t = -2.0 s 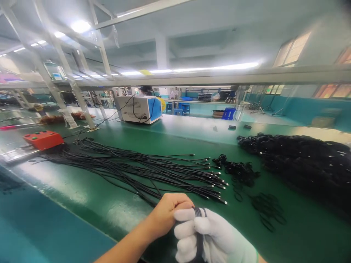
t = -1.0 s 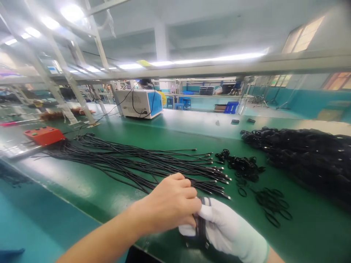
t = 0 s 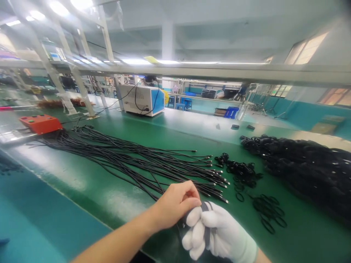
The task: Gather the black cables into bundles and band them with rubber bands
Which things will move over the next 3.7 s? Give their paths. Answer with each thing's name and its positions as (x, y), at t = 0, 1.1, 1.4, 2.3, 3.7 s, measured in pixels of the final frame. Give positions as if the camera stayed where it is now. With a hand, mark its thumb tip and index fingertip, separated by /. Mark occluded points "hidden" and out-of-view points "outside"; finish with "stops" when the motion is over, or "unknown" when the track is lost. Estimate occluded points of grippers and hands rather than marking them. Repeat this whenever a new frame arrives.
black cable: (206, 226) (208, 228) (216, 233) (204, 224) (207, 209)
left hand: (199, 202)/(198, 204) (197, 218)/(208, 217) (204, 221)/(220, 214) (196, 208)/(212, 215) (198, 197)/(199, 193)
right hand: (205, 215)/(189, 223) (205, 240)/(195, 241) (212, 248)/(195, 238) (195, 252)/(183, 200) (198, 209)/(192, 210)

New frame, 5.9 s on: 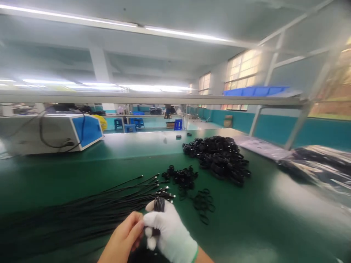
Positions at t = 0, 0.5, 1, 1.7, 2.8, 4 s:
black cable: (158, 213) (152, 230) (153, 231) (154, 233) (145, 230) (135, 248)
black rubber band: (144, 221) (143, 237) (143, 256) hidden hidden hidden
left hand: (149, 218)/(143, 231) outside outside/(147, 225) outside/(137, 261) (139, 217)/(137, 216) (130, 239)/(133, 239)
right hand: (148, 217)/(149, 208) outside/(136, 245) unknown

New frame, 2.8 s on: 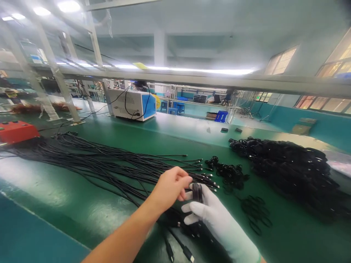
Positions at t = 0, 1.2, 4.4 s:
black cable: (197, 197) (189, 206) hidden
left hand: (193, 184)/(190, 183) (184, 197)/(186, 198) (147, 187)/(146, 187)
right hand: (190, 205)/(188, 189) (188, 212)/(181, 198) (185, 210)/(182, 196)

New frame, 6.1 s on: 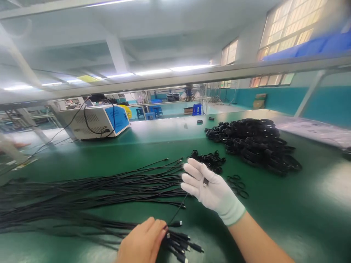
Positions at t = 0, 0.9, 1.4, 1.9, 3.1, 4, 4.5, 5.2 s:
black cable: (174, 216) (181, 230) (177, 238) (182, 228) (177, 237) (180, 217) (169, 252) (172, 254)
left hand: (162, 230)/(165, 233) (166, 200)/(170, 209) (169, 231)/(167, 235) unknown
right hand: (202, 164)/(193, 162) (178, 215)/(159, 220) (176, 226)/(164, 227) (180, 213)/(176, 211) (166, 227)/(161, 223) (176, 198)/(167, 193) (164, 243)/(154, 246) (168, 249)/(152, 260)

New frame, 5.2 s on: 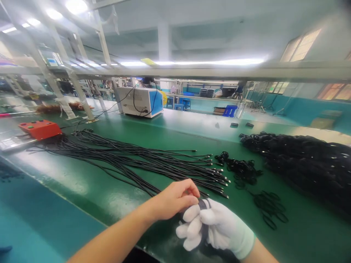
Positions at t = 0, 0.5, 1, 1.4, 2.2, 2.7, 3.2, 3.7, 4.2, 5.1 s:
black cable: (204, 223) (205, 220) (209, 225) (215, 234) (204, 228) (206, 213) (206, 209) (203, 209) (209, 205) (230, 180)
left hand: (196, 201)/(198, 201) (193, 216)/(196, 212) (196, 217)/(206, 214) (205, 223)/(220, 215) (197, 211)/(214, 213) (196, 202)/(210, 205) (199, 199)/(200, 193) (191, 197)/(196, 198) (197, 184)/(201, 184) (211, 169)/(207, 174)
right hand: (205, 216)/(187, 218) (206, 235)/(196, 250) (212, 247)/(204, 257) (212, 240)/(200, 238) (215, 240)/(205, 192) (199, 237)/(190, 207) (201, 211)/(193, 210) (196, 212)/(190, 210) (204, 213)/(190, 205) (221, 175)/(217, 169)

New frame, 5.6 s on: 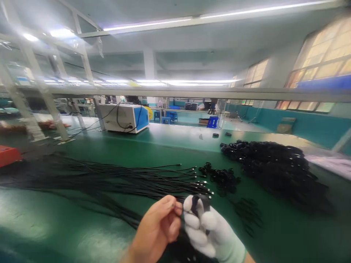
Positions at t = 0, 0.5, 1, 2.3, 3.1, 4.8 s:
black cable: (202, 210) (198, 202) (184, 219) (182, 216) (183, 212) hidden
black rubber band: (183, 212) (183, 225) (184, 238) hidden hidden hidden
left hand: (173, 203)/(175, 215) (169, 231)/(179, 210) (181, 243)/(182, 226) (174, 206)/(185, 199) (175, 200)/(185, 197) (137, 231)/(139, 231)
right hand: (202, 221)/(187, 210) (188, 214)/(184, 193) (180, 231)/(179, 197) (180, 227)/(171, 202) (181, 218)/(175, 203) unknown

